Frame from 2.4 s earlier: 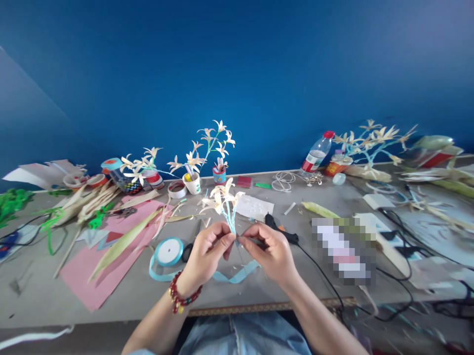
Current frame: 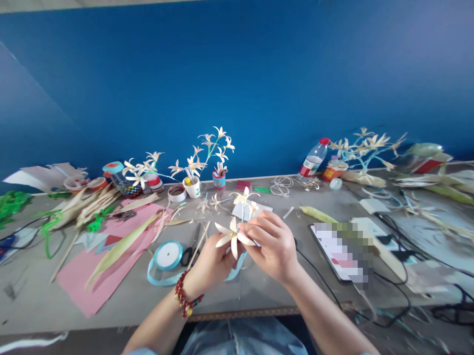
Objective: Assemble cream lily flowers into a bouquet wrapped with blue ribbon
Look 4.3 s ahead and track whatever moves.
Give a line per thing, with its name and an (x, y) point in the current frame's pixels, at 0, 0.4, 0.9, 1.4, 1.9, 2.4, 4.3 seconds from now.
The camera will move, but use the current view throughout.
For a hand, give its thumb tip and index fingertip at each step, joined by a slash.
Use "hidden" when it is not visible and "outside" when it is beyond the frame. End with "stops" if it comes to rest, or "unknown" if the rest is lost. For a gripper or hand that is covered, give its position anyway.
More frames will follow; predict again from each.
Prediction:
cream lily bouquet with blue stems: (239, 219) (232, 216) (234, 220) (234, 222) (232, 221) (232, 220) (209, 234)
light blue satin ribbon: (236, 270) (236, 268) (235, 270) (234, 272) (234, 272) (234, 273) (239, 293)
left hand: (242, 244)/(235, 262) (240, 239)/(235, 254) (239, 243)/(233, 258) (236, 247)/(233, 253) (238, 246)/(232, 255) (239, 247)/(234, 257) (220, 251)/(223, 256)
right hand: (244, 229)/(239, 238) (255, 225)/(254, 227) (244, 231)/(247, 230) (240, 231)/(245, 233) (240, 229)/(246, 231) (242, 233)/(248, 235) (233, 257)/(232, 260)

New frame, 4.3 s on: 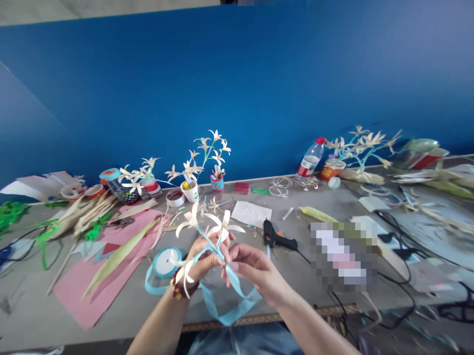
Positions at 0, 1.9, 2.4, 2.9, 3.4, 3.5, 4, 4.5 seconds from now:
cream lily bouquet with blue stems: (207, 240) (157, 249) (179, 231) (193, 230) (208, 228) (209, 230) (210, 226) (213, 222)
single cream lily stem: (215, 205) (215, 205) (214, 202) (232, 207) (237, 229) (236, 231) (241, 236) (227, 226)
light blue satin ribbon: (238, 301) (207, 311) (216, 301) (230, 303) (245, 305) (245, 307) (247, 302) (244, 301)
left hand: (219, 257)/(223, 262) (181, 264)/(186, 269) (194, 249)/(200, 254) unknown
right hand: (232, 264)/(231, 266) (249, 222)/(246, 227) (220, 201)/(221, 197) (239, 223)/(244, 224) (241, 243)/(245, 243) (240, 245)/(244, 245) (236, 244)/(239, 249) (235, 239)/(236, 244)

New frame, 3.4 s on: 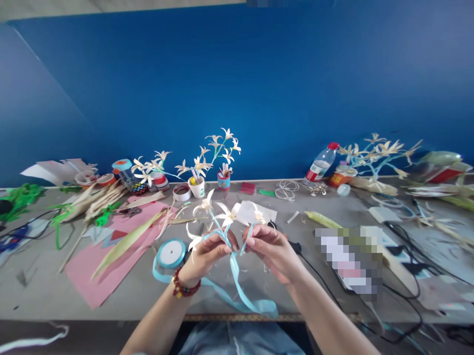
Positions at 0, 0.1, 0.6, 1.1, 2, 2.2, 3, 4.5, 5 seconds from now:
cream lily bouquet with blue stems: (215, 224) (215, 225) (216, 222) (220, 219) (218, 217) (218, 217) (222, 216) stops
single cream lily stem: (255, 222) (254, 224) (257, 229) (241, 220) (252, 219) (250, 219) (240, 217) hidden hidden
light blue satin ribbon: (247, 301) (247, 303) (249, 298) (246, 297) (242, 295) (241, 295) (241, 294) (240, 289) (245, 290)
left hand: (229, 247)/(234, 251) (229, 248)/(234, 251) (231, 244)/(234, 246) (233, 240)/(233, 249) (232, 237)/(233, 244) (231, 237)/(232, 243) (233, 233)/(231, 240) (233, 233)/(232, 232) (235, 234)/(231, 239)
right hand: (248, 240)/(251, 241) (247, 242)/(249, 242) (242, 241)/(244, 246) (241, 237)/(241, 241) (241, 235)/(243, 240) (241, 236)/(243, 241) (237, 232)/(240, 238) (235, 230)/(243, 232) (240, 232)/(244, 240)

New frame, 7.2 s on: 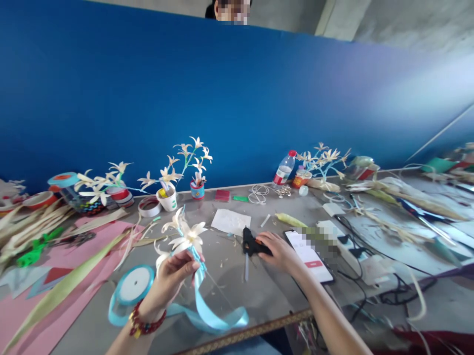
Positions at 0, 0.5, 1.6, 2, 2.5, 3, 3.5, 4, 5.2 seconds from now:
light blue satin ribbon: (210, 315) (208, 315) (210, 318) (210, 318) (209, 319) (206, 318) (207, 318) (212, 312) (224, 292)
black hot glue gun: (253, 245) (253, 243) (235, 276) (236, 278) (237, 281) (244, 275) (251, 238) stops
right hand: (263, 253)/(256, 241) (263, 251)/(258, 242) (238, 287)/(239, 298) (239, 288)/(239, 296) (240, 290)/(239, 290) (250, 280)/(246, 277) (257, 243)/(257, 236) (215, 278)/(207, 272) (216, 267)/(220, 271)

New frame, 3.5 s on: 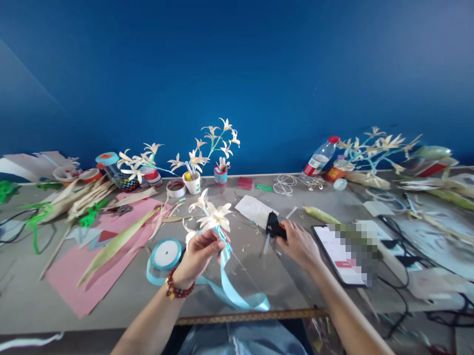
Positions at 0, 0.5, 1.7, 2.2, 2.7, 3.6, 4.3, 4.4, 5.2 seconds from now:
cream lily bouquet with blue stems: (209, 219) (215, 224) (220, 225) (220, 223) (222, 222) (221, 229) (222, 233) stops
light blue satin ribbon: (234, 296) (238, 291) (252, 276) (260, 282) (261, 284) (256, 283) (257, 285) (257, 285) (251, 282)
left hand: (225, 243)/(223, 244) (228, 243)/(228, 245) (231, 249)/(230, 253) (234, 249)/(233, 252) (234, 246)/(230, 248) (233, 251)/(233, 254) (233, 253)/(230, 260) (232, 254)/(232, 258) (231, 254)/(229, 263)
right hand: (282, 234)/(281, 227) (242, 261)/(236, 255) (245, 252)/(247, 256) (243, 252)/(247, 257) (241, 250)/(245, 249) (237, 255)/(243, 252) (238, 259)/(241, 255) (237, 258)/(239, 255) (243, 257)/(247, 258)

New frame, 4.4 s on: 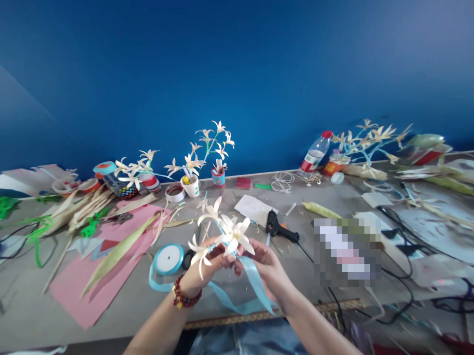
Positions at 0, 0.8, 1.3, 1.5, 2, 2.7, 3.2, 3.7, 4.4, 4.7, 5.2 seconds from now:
cream lily bouquet with blue stems: (221, 235) (219, 234) (216, 231) (216, 233) (215, 228) (213, 228) (214, 229) (216, 228) (217, 224) (220, 227) (218, 231)
light blue satin ribbon: (258, 284) (252, 281) (252, 279) (255, 280) (255, 278) (244, 282) (253, 278) (257, 278) (254, 276) (257, 281) (241, 295)
left hand: (233, 254)/(233, 259) (232, 255)/(230, 264) (231, 254)/(233, 252) (230, 256)/(232, 255) (232, 252)/(233, 245) (233, 244)/(234, 246) (236, 247)/(239, 250) (232, 251)/(237, 252) (232, 250)/(232, 249) (232, 254)/(232, 253) (234, 247)/(229, 245)
right hand: (237, 259)/(239, 256) (242, 256)/(247, 258) (241, 256)/(245, 257) (239, 259)/(244, 259) (237, 255)/(244, 256) (247, 253)/(240, 258) (243, 253)/(248, 253) (239, 256)/(245, 256) (238, 253)/(244, 255) (237, 257)/(241, 257) (242, 252)/(243, 258)

